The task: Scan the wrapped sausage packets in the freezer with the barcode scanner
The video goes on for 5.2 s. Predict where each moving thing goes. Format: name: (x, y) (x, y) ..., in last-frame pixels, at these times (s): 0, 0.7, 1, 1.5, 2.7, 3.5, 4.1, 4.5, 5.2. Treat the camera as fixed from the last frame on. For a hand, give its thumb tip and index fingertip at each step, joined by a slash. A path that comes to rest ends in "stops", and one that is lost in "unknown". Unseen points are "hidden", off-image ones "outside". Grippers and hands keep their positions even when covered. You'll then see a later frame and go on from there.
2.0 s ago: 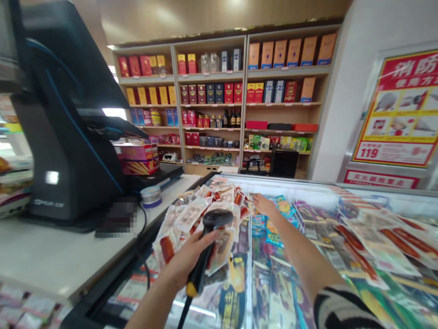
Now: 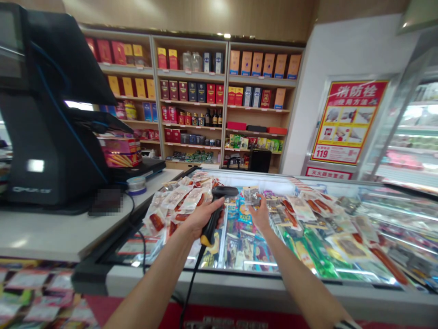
black and yellow barcode scanner: (216, 209) (204, 208) (196, 211) (200, 212) (227, 209) (198, 207) (165, 212) (183, 213) (193, 216)
small clear snack packet: (252, 196) (270, 196) hidden hidden hidden hidden hidden hidden hidden
small clear snack packet: hidden (225, 198) (225, 198) (244, 198) (262, 196) (275, 201) hidden hidden hidden
white-backed sausage packet: hidden hidden hidden hidden hidden hidden (194, 202) (194, 202) (217, 208)
left hand: (225, 199)/(224, 210) (213, 198)/(211, 207) (205, 200)/(203, 210) (209, 201)/(207, 212) (237, 199)/(235, 208) (208, 197)/(208, 205) (174, 203)/(175, 212) (193, 202)/(191, 211) (202, 204)/(201, 214)
right hand: (251, 205)/(256, 194) (273, 198)/(276, 192) (232, 197)/(239, 192) (241, 201)/(246, 191) (258, 204)/(264, 193) (278, 201)/(281, 193) (190, 234)/(188, 225) (237, 212)/(235, 205) (230, 202)/(232, 206)

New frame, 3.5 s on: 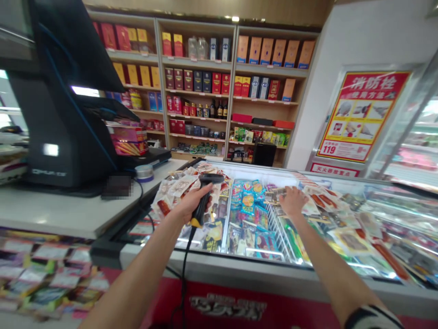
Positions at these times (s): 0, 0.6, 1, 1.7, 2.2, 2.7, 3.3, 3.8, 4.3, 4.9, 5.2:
black and yellow barcode scanner: (204, 195) (172, 198) (189, 199) (199, 203) (211, 205) (225, 202) (205, 200) (204, 202) (220, 203) (230, 201) (218, 202)
white-backed sausage packet: hidden (200, 190) (200, 190) (222, 197) (228, 199) (248, 193) (282, 197) (282, 199) hidden hidden hidden
clear packet of dark snack: hidden hidden hidden hidden hidden hidden hidden (234, 208) (250, 194) (257, 194) (268, 193)
left hand: (214, 186)/(213, 194) (181, 189)/(181, 198) (198, 190)/(197, 198) (208, 192)/(206, 202) (221, 196)/(218, 206) (232, 189)/(233, 200) (213, 189)/(211, 199) (214, 191)/(212, 202) (230, 191)/(227, 203) (240, 191)/(238, 201) (228, 191)/(226, 201)
right hand: (282, 194)/(285, 186) (195, 220)/(193, 212) (240, 203)/(238, 195) (234, 193)/(235, 197) (236, 196)/(238, 201) (255, 194)/(255, 198) (282, 188)/(284, 184) (242, 202)/(242, 208) (264, 187)/(260, 190) (269, 186)/(266, 189) (280, 183)/(278, 184)

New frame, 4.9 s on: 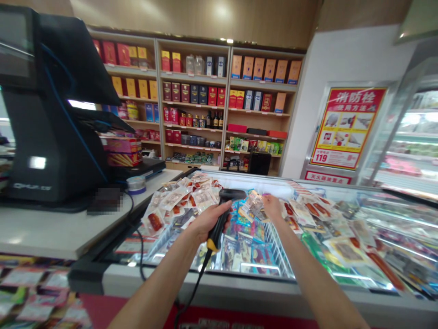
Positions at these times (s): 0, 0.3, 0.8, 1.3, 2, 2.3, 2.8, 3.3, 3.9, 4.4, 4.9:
black and yellow barcode scanner: (223, 214) (212, 214) (190, 215) (194, 216) (207, 214) (211, 216) (192, 216) (176, 218) (197, 220) (203, 218) (215, 216)
clear packet of dark snack: (252, 205) (264, 203) (261, 204) (261, 204) hidden hidden hidden hidden hidden hidden hidden
small red sausage packet: (210, 220) (210, 220) (210, 220) (234, 216) (241, 205) (241, 206) (274, 212) hidden hidden hidden hidden
small red sausage packet: hidden hidden (200, 235) (200, 235) (200, 235) (200, 235) (200, 235) (192, 231) (221, 229) (241, 208) (247, 204)
left hand: (233, 203)/(232, 213) (221, 203)/(220, 213) (198, 205)/(197, 214) (203, 205)/(202, 215) (214, 204)/(213, 215) (218, 206)/(216, 217) (200, 204)/(199, 214) (186, 206)/(185, 217) (206, 208)/(206, 218) (214, 207)/(212, 218) (224, 204)/(223, 214)
right hand: (264, 196)/(261, 199) (275, 192)/(273, 194) (228, 207)/(232, 208) (241, 211)/(237, 207) (239, 207)/(242, 197) (240, 207)/(244, 197) (276, 200)/(280, 194) (204, 233)/(203, 226) (223, 219)/(228, 220) (240, 209)/(244, 201) (245, 205)/(251, 196)

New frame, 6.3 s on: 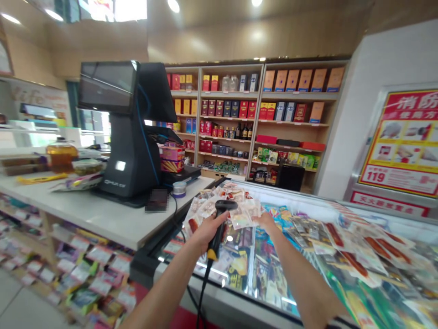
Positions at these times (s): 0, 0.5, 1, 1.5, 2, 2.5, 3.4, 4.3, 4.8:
black and yellow barcode scanner: (219, 224) (257, 235) (245, 224) (220, 222) (217, 224) (249, 224) (268, 223) (234, 222) (236, 227)
white-backed sausage packet: (244, 217) (286, 212) (311, 219) (342, 228) (342, 228) (342, 228) hidden hidden hidden
white-backed sausage packet: hidden hidden hidden (243, 216) (245, 216) (273, 217) (323, 218) (338, 226) (338, 226)
small red sausage packet: hidden hidden hidden hidden hidden (260, 224) (260, 224) (260, 224) (270, 234)
left hand: (229, 212)/(227, 222) (269, 224)/(265, 235) (258, 216)/(253, 225) (230, 212)/(227, 221) (228, 213)/(226, 223) (260, 213)/(256, 225) (278, 212)/(274, 224) (242, 211)/(239, 222) (246, 216)/(243, 227)
right hand: (254, 217)/(258, 217) (284, 217)/(282, 216) unknown

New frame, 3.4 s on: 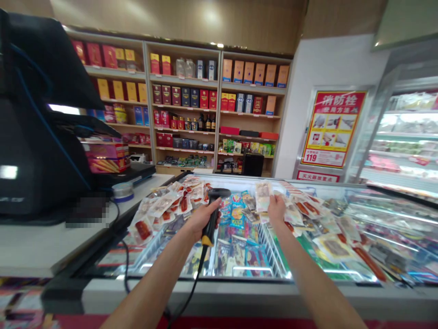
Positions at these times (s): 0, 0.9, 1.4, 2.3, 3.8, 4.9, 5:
black and yellow barcode scanner: (213, 211) (180, 217) (182, 221) (199, 220) (177, 221) (184, 217) (186, 217)
white-backed sausage packet: (264, 196) (276, 201) stops
small red sausage packet: (206, 214) (206, 214) (219, 220) (230, 206) (284, 198) stops
small red sausage packet: hidden (209, 200) (209, 200) hidden (210, 197) (219, 203) (222, 201)
left hand: (222, 199)/(220, 210) (188, 205)/(187, 216) (192, 208)/(190, 220) (211, 209)/(208, 219) (186, 207)/(185, 217) (195, 205)/(192, 215) (197, 205)/(194, 215)
right hand: (272, 196)/(269, 197) (231, 201)/(233, 202) (226, 213)/(221, 212) (233, 211)/(237, 202) (213, 198)/(218, 199) (222, 206)/(227, 205) (225, 206)/(229, 205)

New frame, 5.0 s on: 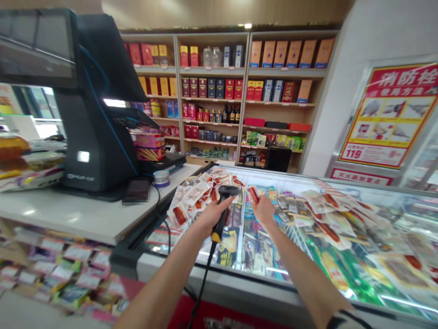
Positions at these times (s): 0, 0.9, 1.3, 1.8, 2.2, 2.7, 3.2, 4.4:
black and yellow barcode scanner: (222, 208) (235, 206) (237, 206) (226, 204) (226, 202) (210, 205) (218, 212) (242, 209)
small red sausage packet: (254, 196) (261, 196) (261, 196) (267, 195) (288, 199) stops
small red sausage packet: hidden hidden hidden hidden (234, 193) (234, 193) (250, 197) (269, 203)
left hand: (233, 198)/(229, 208) (244, 194)/(241, 205) (246, 194)/(245, 204) (235, 193)/(233, 204) (234, 192)/(231, 202) (217, 193)/(217, 202) (227, 199)/(225, 211) (252, 199)/(249, 209)
right hand: (255, 200)/(259, 200) (261, 202)/(265, 201) (262, 202)/(267, 202) (262, 204)/(263, 197) (283, 204)/(280, 200) (258, 190)/(261, 188) (249, 200)/(251, 190) (265, 206)/(270, 195)

